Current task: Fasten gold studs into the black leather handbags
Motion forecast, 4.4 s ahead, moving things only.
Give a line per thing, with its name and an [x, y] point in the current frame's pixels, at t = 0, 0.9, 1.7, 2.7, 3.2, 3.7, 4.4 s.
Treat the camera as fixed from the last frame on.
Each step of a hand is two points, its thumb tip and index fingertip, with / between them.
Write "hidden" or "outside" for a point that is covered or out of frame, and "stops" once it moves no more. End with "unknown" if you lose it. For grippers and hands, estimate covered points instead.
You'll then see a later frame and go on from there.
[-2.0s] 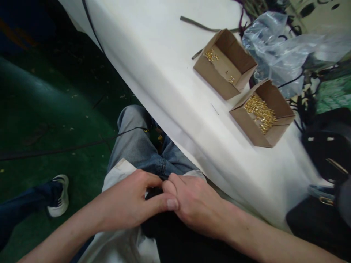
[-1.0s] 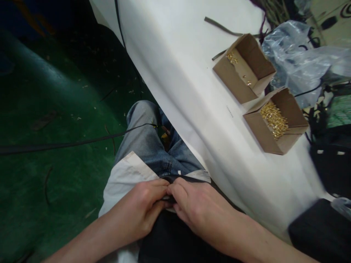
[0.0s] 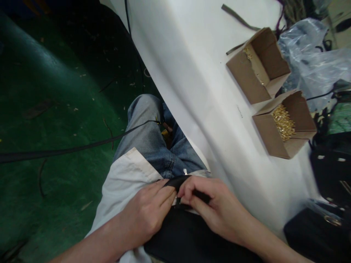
black leather handbag: [195, 232] [199, 232] [203, 234] [206, 235] [211, 236] [213, 237] [214, 240]
left hand: [168, 199]/[177, 201] [165, 198]/[180, 195] [165, 198]/[170, 211] [167, 199]/[176, 197] [171, 204]/[170, 215] [176, 209]/[174, 219] [175, 207]/[177, 213]
right hand: [189, 200]/[190, 207] [181, 196]/[185, 201] [175, 200]/[180, 199] [174, 199]/[177, 194] [175, 198]/[177, 196] [183, 198]/[180, 194] [183, 199]/[179, 194]

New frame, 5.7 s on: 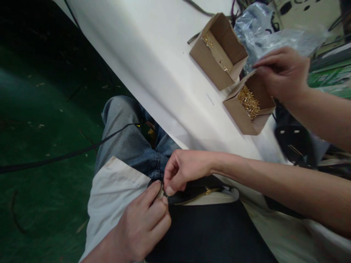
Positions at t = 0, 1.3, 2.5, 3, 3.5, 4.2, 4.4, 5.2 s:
black leather handbag: [207, 228] [209, 227] [206, 230] [207, 230] [204, 231] [194, 242] [196, 240] [198, 231]
left hand: [164, 206]/[167, 214] [166, 209]/[167, 216] [166, 223]/[171, 224] [166, 222]/[175, 218] [161, 218]/[173, 205] [155, 196]/[164, 205] [157, 192]/[163, 205] [152, 186]/[155, 194]
right hand: [168, 201]/[166, 192] [173, 196]/[170, 195] [178, 197]/[175, 200] [177, 198]/[174, 198] [173, 188]/[172, 192] [174, 201]/[167, 202] [174, 191]/[171, 198] [169, 190]/[167, 192]

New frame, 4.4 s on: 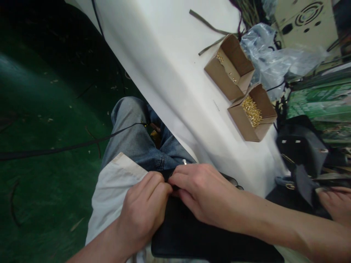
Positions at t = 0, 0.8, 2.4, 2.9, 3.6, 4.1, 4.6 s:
black leather handbag: [200, 234] [201, 226] [171, 213] [191, 197] [175, 206] [181, 216] [176, 227]
left hand: [164, 187]/[169, 200] [158, 182]/[162, 189] [202, 197]/[207, 192] unknown
right hand: [179, 189]/[176, 194] [174, 188]/[172, 189] [193, 207]/[192, 218] [205, 195]/[200, 192] [186, 187]/[177, 187] [169, 203]/[159, 199] [170, 213]/[160, 214]

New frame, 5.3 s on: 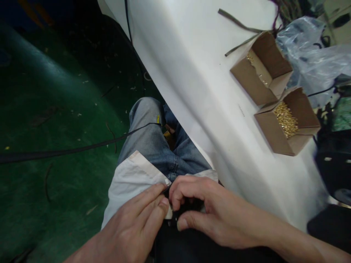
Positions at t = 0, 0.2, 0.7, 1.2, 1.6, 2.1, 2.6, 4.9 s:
black leather handbag: [200, 245] [197, 243] [200, 243] [205, 246] [209, 247] [199, 238] [199, 242] hidden
left hand: [157, 215]/[167, 204] [157, 218]/[167, 207] [161, 224]/[170, 211] [157, 215]/[171, 205] [159, 221]/[169, 211] [156, 218]/[169, 213] [162, 220]/[172, 212] unknown
right hand: [177, 228]/[178, 217] [174, 222]/[181, 225] [172, 210]/[177, 215] [174, 208]/[175, 205] [170, 212]/[172, 210] [192, 220]/[179, 228] [190, 221]/[183, 234] [263, 79]/[253, 83]

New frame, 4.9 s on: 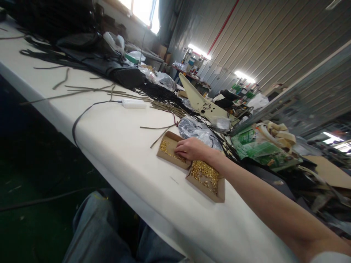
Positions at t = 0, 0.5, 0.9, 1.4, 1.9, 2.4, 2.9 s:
right hand: [178, 152]/[175, 154] [175, 152]/[175, 155] [176, 151]/[176, 154] outside outside outside outside

